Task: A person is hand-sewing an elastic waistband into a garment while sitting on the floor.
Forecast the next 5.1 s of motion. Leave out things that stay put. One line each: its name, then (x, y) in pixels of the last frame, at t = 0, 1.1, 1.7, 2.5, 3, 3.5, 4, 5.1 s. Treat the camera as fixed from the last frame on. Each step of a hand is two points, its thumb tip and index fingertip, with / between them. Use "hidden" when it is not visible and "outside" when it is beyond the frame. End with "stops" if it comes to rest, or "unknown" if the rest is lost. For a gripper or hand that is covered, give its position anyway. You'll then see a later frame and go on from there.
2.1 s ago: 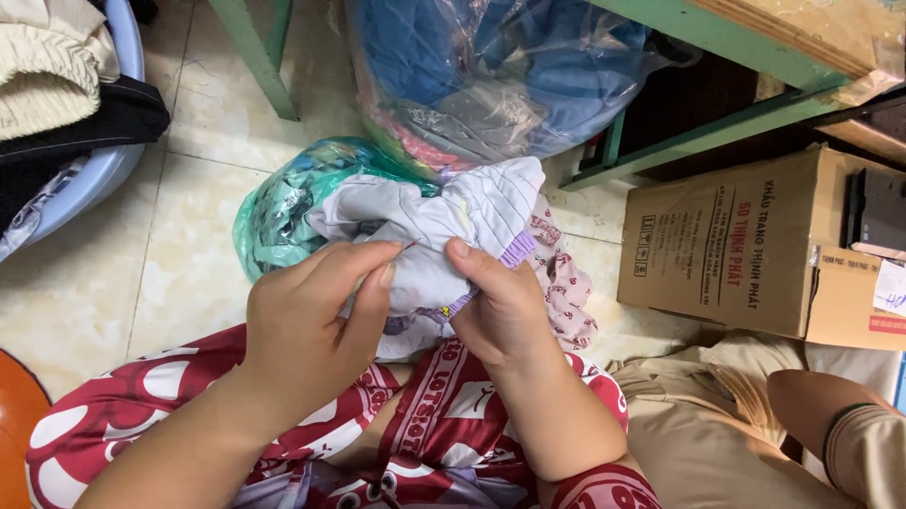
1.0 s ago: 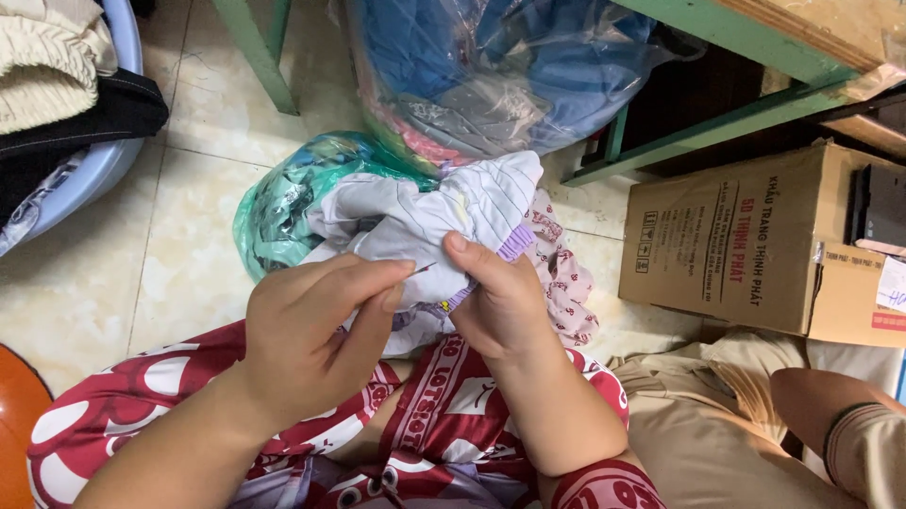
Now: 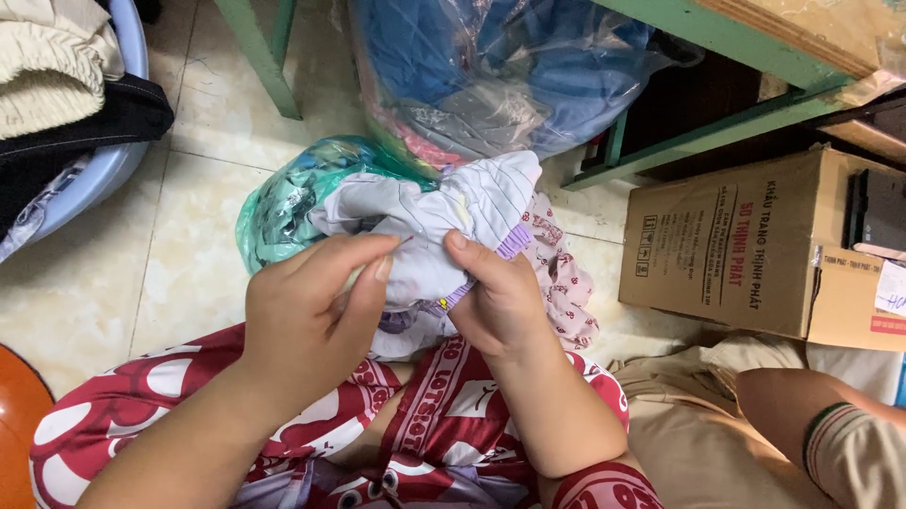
cream-handled seam ripper: (377, 260) (368, 252) (370, 249) (363, 257) (387, 276) (360, 252) (341, 290) (343, 248)
left hand: (381, 273)/(393, 246) (378, 266)/(388, 241) (376, 260)/(386, 231) (373, 261)/(385, 233) (386, 279)/(399, 256) (371, 256)/(380, 230) (366, 281)/(380, 256) (366, 243)/(380, 221)
right hand: (451, 247)/(440, 204) (444, 236)/(423, 210) (451, 237)/(427, 206) (451, 238)/(426, 214) (450, 237)/(426, 225) (451, 239)/(427, 213) (445, 244)/(429, 206) (449, 240)/(442, 194)

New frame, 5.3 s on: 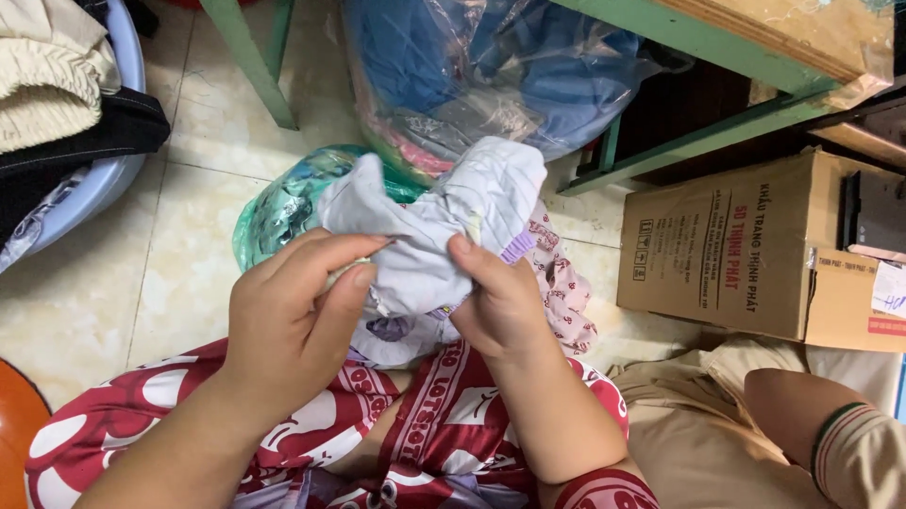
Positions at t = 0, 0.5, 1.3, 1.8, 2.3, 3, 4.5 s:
cream-handled seam ripper: (357, 263) (382, 276) (377, 281) (384, 269) (379, 267) stops
right hand: (456, 248)/(440, 202) (454, 259)/(438, 207) (446, 262)/(438, 208) (443, 264)/(436, 206) (443, 262)/(435, 208) (438, 264)/(428, 216) (442, 260)/(434, 205)

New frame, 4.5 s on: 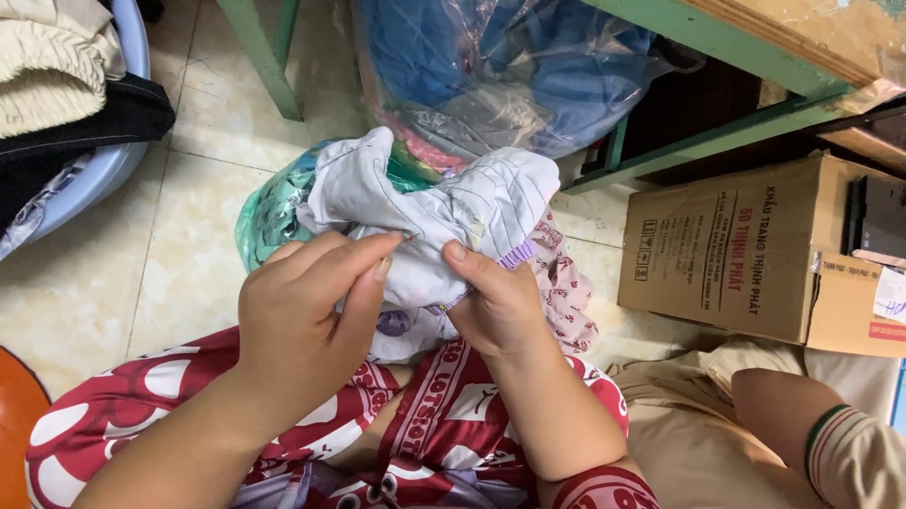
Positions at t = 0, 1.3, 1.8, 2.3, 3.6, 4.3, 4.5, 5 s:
pale lavender garment with purple waistband: (430, 226) (430, 224) (432, 225) (429, 226) (422, 249) (407, 288) (406, 267) (403, 244)
cream-handled seam ripper: (385, 256) (384, 257) (378, 252) (381, 249) (354, 219) (364, 237) (328, 215) (316, 231)
left hand: (378, 271)/(393, 240) (378, 271)/(397, 241) (371, 266)/(389, 236) (371, 265)/(390, 236) (379, 224)/(385, 237) (388, 249)/(421, 219) (369, 234)/(386, 173) (355, 212)/(347, 169)
right hand: (450, 256)/(443, 200) (445, 258)/(441, 202) (449, 256)/(443, 198) (442, 262)/(438, 206) (426, 287)/(424, 209) (456, 325)/(394, 243) (472, 323)/(391, 248) (404, 267)/(394, 242)

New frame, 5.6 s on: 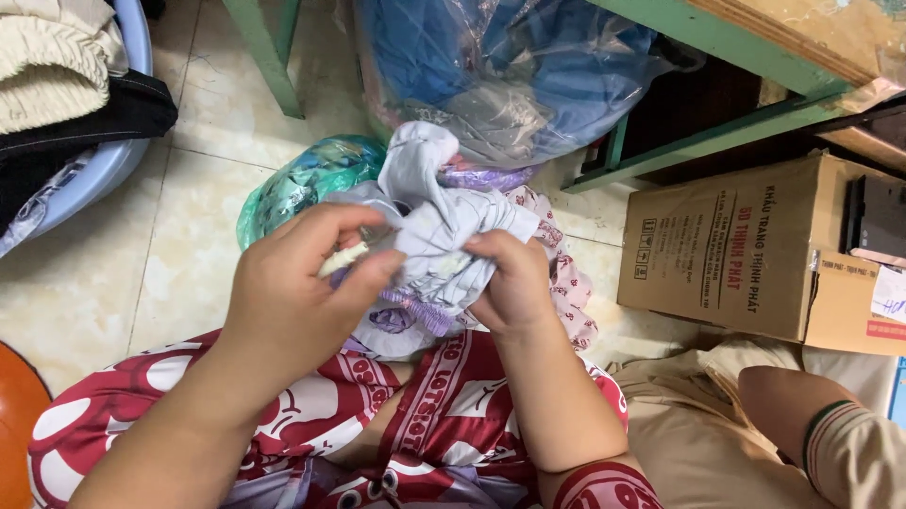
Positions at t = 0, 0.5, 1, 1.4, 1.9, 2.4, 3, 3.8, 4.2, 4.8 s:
pale lavender garment with purple waistband: (436, 238) (420, 240) (415, 256) (411, 254) (439, 238) stops
cream-handled seam ripper: (344, 257) (424, 308) (361, 228) (337, 244) (392, 264) (397, 253) (401, 262) (422, 286) (400, 242) (399, 242)
left hand: (393, 265)/(380, 227) (415, 298)/(411, 301) (388, 240)/(397, 248) (387, 243)/(390, 240) (378, 271)/(402, 239) (386, 260)/(403, 226) (393, 270)/(413, 246) (399, 287)/(426, 269) (381, 252)/(401, 228) (384, 252)/(399, 229)
right hand: (478, 243)/(455, 215) (452, 223)/(461, 198) (420, 255)/(425, 237) (406, 292)/(410, 240) (465, 239)/(468, 199) (478, 230)/(477, 190) (476, 227)/(475, 191) (475, 224)/(469, 195) stops

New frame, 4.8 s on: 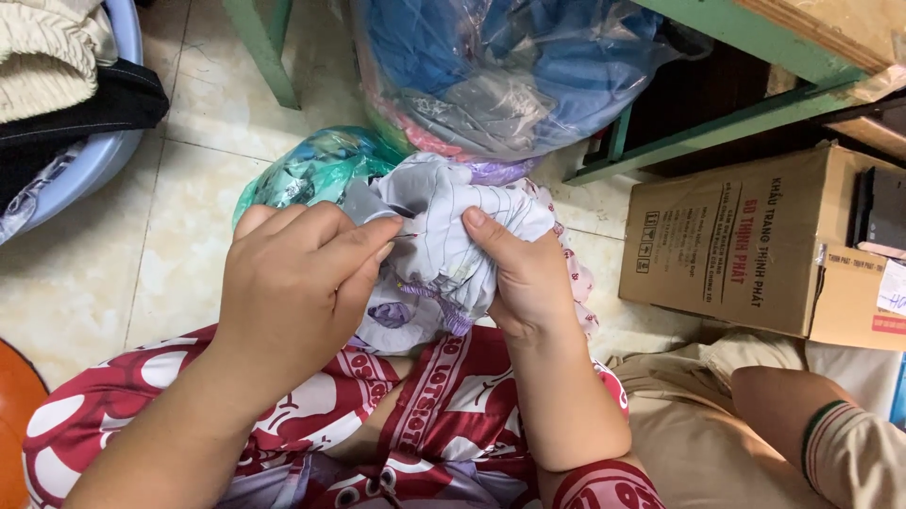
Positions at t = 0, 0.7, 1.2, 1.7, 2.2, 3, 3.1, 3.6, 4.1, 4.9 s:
cream-handled seam ripper: (396, 238) (411, 248) (395, 228) (395, 234) (396, 238) (392, 234) (392, 234) (398, 262) (393, 232) (390, 231)
left hand: (381, 247)/(396, 224) (395, 255)/(408, 235) (374, 243)/(387, 218) (379, 251)/(393, 224) (382, 250)/(396, 231) (373, 248)/(387, 230) (373, 250)/(389, 233) (381, 268)/(398, 253) (372, 242)/(387, 228) (374, 242)/(388, 231)

